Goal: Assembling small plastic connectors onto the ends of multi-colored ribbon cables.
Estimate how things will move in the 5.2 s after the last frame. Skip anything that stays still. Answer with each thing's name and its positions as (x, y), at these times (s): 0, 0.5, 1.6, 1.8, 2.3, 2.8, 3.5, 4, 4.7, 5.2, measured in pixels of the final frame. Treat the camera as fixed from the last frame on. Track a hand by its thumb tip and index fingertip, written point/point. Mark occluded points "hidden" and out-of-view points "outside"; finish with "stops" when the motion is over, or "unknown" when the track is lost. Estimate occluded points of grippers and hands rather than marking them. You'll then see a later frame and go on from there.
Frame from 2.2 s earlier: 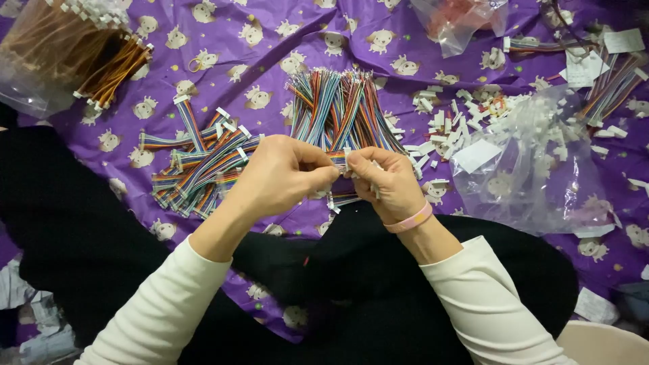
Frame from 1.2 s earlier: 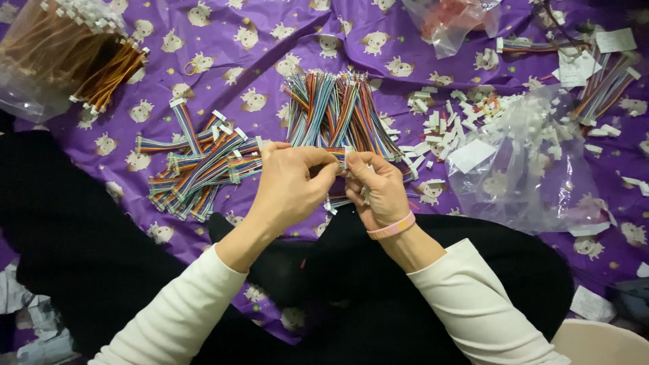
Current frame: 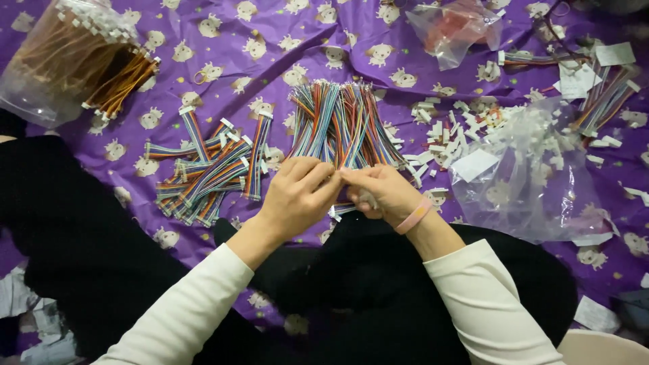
rainbow ribbon cable: (350, 147) (315, 115) (304, 143) (296, 158) (310, 217) (304, 212) (300, 226) (280, 228) (278, 201) (277, 208)
handful of white plastic connectors: (367, 199) hidden hidden hidden hidden hidden hidden hidden (369, 185) (366, 194)
left hand: (340, 177)/(338, 179) (338, 164)/(339, 182) (310, 143)/(323, 154) (277, 101)/(295, 100) (345, 178)/(353, 178) (343, 178)/(350, 177) (343, 183)/(346, 194) (340, 175)/(349, 177) (323, 181)/(330, 180) (328, 183)/(337, 179)
right hand: (345, 174)/(346, 191) (337, 185)/(346, 202) (322, 203)/(321, 213) (314, 215)/(308, 223) (354, 157)/(349, 155) (349, 160)/(349, 158) (347, 157)/(337, 169) (354, 153)/(342, 159) (353, 169)/(339, 158) (344, 165)/(336, 163)

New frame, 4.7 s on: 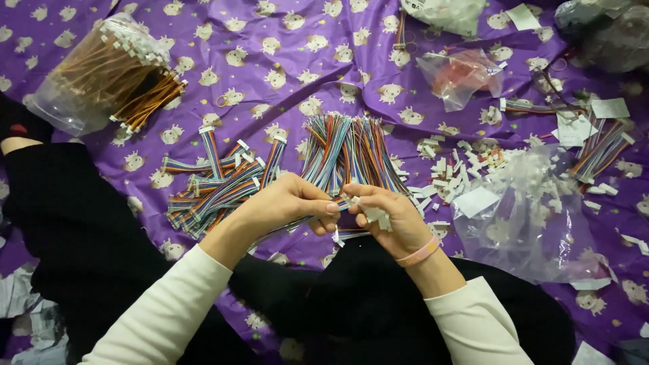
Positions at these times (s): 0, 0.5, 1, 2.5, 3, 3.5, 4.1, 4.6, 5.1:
rainbow ribbon cable: (289, 225) (288, 232) (287, 223) (276, 217) (275, 218) (280, 218) (291, 220) (332, 204) (337, 142)
handful of white plastic connectors: (377, 216) (374, 225) (379, 226) (373, 209) (373, 210) (372, 208) (372, 208) (373, 202) (441, 143)
small white plastic connector: (354, 201) (350, 203) (347, 205) (341, 207) (341, 209) (342, 206) (343, 209) (344, 199) hidden
left hand: (335, 210)/(341, 209) (340, 212)/(348, 209) (329, 216)/(336, 218) (323, 215)/(324, 220) (324, 216)/(324, 221) (325, 216)/(323, 221) (326, 221)/(327, 225) (327, 209)/(326, 219) (342, 118)/(334, 91)
right hand: (363, 200)/(350, 188) (354, 196)/(346, 192) (352, 206)/(343, 192) (347, 210)/(342, 194) (346, 212)/(341, 194) (348, 207)/(341, 192) (344, 213)/(342, 195) (349, 204)/(348, 188) (452, 118)/(446, 119)

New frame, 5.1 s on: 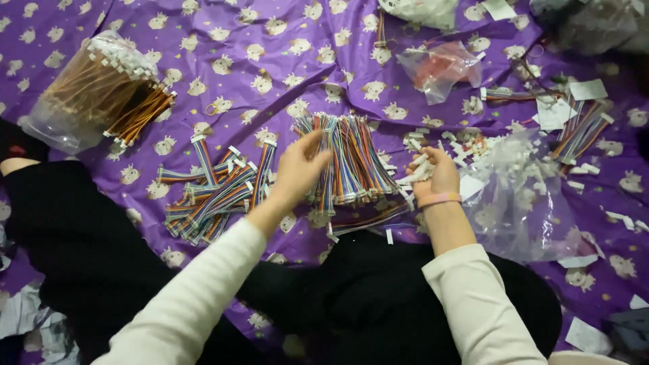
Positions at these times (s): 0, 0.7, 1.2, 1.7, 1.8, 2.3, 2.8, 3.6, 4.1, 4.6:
rainbow ribbon cable: (327, 174) (328, 182) (328, 182) (322, 176) (321, 175) (315, 169) (338, 169) (327, 170) (320, 179) (310, 198)
handful of white plastic connectors: (422, 170) (422, 171) (408, 177) (403, 185) (401, 186) (384, 194) (356, 221) hidden hidden hidden
left hand: (329, 153)/(321, 131) (215, 28)/(201, 3) (235, 12)/(223, 16) (332, 203)/(324, 167) (341, 230)/(331, 186) (306, 194)/(316, 182) (323, 225)/(331, 202) (325, 209)/(333, 208) (328, 217)/(333, 217) (319, 201)/(327, 210)
right hand: (429, 147)/(424, 148) (414, 145)/(409, 145) (401, 158)/(397, 155) (394, 164)/(390, 165) (393, 165)/(388, 165) (371, 176)/(366, 174) (345, 205)/(338, 213) (332, 227)/(327, 228) (326, 236)/(325, 239) (323, 248)/(328, 252)

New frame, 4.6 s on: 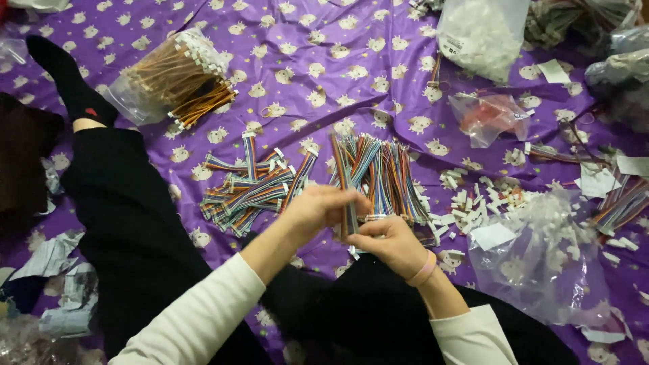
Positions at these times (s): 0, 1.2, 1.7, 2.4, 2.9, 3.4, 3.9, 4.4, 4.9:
rainbow ribbon cable: (345, 188) (339, 260) (338, 260) (335, 260) (332, 262) (323, 262) (351, 214) (360, 227) (310, 254)
small white plastic connector: hidden hidden hidden hidden (389, 253) (373, 271) (373, 271) (359, 246) (373, 236)
left hand: (355, 193)/(360, 204) (375, 231)/(381, 231) (376, 229)/(380, 229) (372, 233)/(376, 233) (370, 236)/(374, 236) (373, 238)/(377, 239) (357, 217)/(359, 218) (362, 234)/(365, 239) (357, 235)/(362, 236)
right hand: (349, 242)/(354, 247) (384, 211)/(380, 212) (382, 209)/(381, 211) (380, 211)/(377, 213) (381, 208)/(381, 226) (379, 211)/(377, 220) (363, 246)/(371, 254) (356, 259)/(364, 260) (358, 248)/(356, 246)

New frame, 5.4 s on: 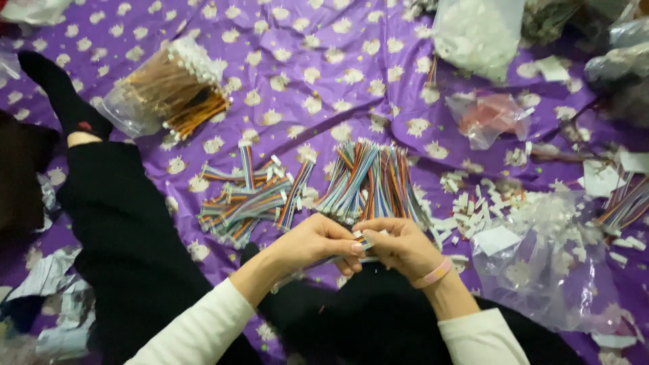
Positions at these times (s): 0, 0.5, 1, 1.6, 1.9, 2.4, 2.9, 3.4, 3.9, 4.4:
rainbow ribbon cable: (309, 267) (331, 255) (310, 249) (306, 246) stops
left hand: (359, 250)/(365, 251) (363, 248)/(366, 251) (355, 247)/(358, 251) (354, 247)/(353, 252) stops
right hand: (368, 234)/(358, 224) (373, 241)/(363, 230) (379, 240)/(373, 225) (377, 241)/(372, 226) (373, 242)/(368, 229) stops

